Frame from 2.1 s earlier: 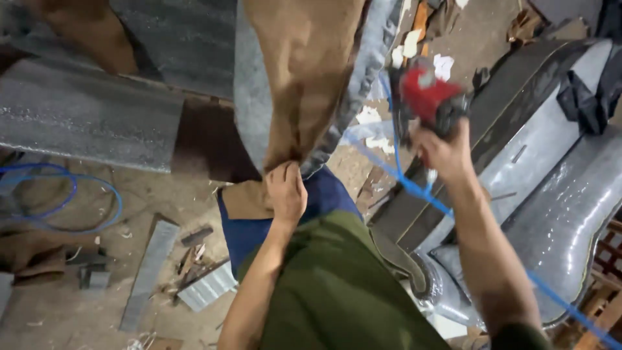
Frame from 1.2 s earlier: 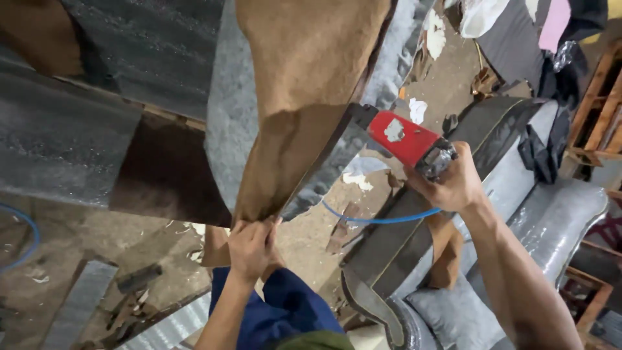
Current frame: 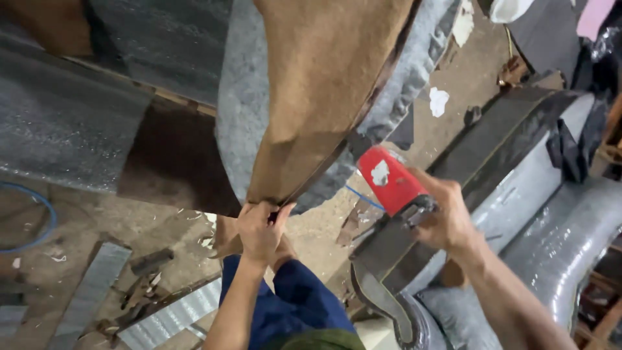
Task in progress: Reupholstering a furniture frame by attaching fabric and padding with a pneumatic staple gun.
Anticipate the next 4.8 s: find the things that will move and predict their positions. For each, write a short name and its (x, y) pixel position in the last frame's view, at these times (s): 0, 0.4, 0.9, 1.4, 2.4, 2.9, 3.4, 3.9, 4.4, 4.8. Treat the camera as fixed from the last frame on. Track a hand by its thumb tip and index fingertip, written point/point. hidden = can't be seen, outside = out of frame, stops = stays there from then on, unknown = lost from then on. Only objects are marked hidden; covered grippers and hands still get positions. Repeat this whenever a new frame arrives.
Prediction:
red pneumatic staple gun with blue hose: (389, 182) (363, 211) (344, 224) (316, 233) (308, 263) (308, 266) (297, 253) (297, 249) (295, 247) (282, 247)
long brown fabric panel: (321, 78) (319, 89) (318, 99) (307, 132) (255, 185) (238, 183) (239, 165) (256, 156) (260, 155) (253, 162)
left hand: (293, 207)/(276, 213) (291, 205)/(273, 214) (291, 203)/(272, 209) (287, 203)/(271, 212) (212, 219)/(220, 209) (250, 233)/(228, 226) (264, 220)/(254, 221) (260, 220)/(247, 222) stops
right hand: (402, 219)/(397, 177) (371, 237)/(368, 188) (353, 242)/(353, 200) (318, 254)/(323, 213) (320, 286)/(317, 255) (317, 290)/(315, 261) (303, 273)/(306, 237) (301, 262)/(306, 226) (304, 254)/(304, 227) (294, 259)/(292, 230)

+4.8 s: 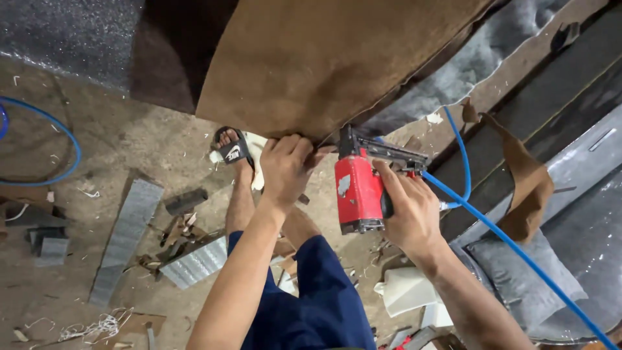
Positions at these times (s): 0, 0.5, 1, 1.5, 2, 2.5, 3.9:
red pneumatic staple gun with blue hose: (361, 187) (353, 200) (336, 192) (337, 201) (335, 184) (328, 197) (394, 267)
long brown fabric panel: (326, 58) (322, 64) (325, 59) (317, 67) (328, 51) (328, 51) outside
left hand: (326, 151)/(308, 154) (328, 155)/(307, 156) (317, 149)/(301, 157) (312, 148)/(299, 153) (346, 182)/(329, 164) (329, 186)/(318, 167) (270, 134)/(214, 101)
right hand: (375, 203)/(377, 162) (373, 213)/(370, 175) (358, 206)/(354, 168) (349, 220)/(353, 179) (352, 210)/(353, 166) (349, 215)/(350, 178) (397, 276)/(403, 247)

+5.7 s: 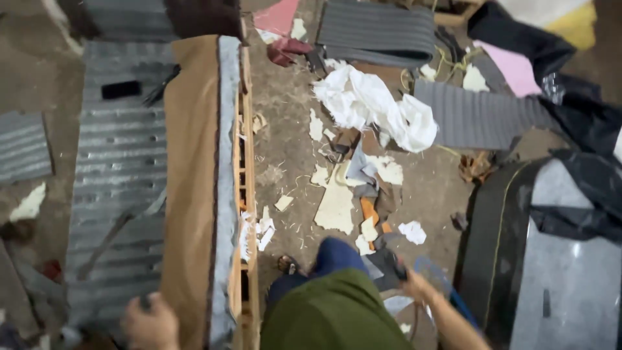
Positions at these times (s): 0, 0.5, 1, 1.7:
red pneumatic staple gun with blue hose: (391, 264) (262, 86) (176, 68) (195, 84)
right hand: (396, 285)/(398, 267) (283, 101)/(271, 81) (208, 172)/(184, 164) (279, 132)/(260, 133)

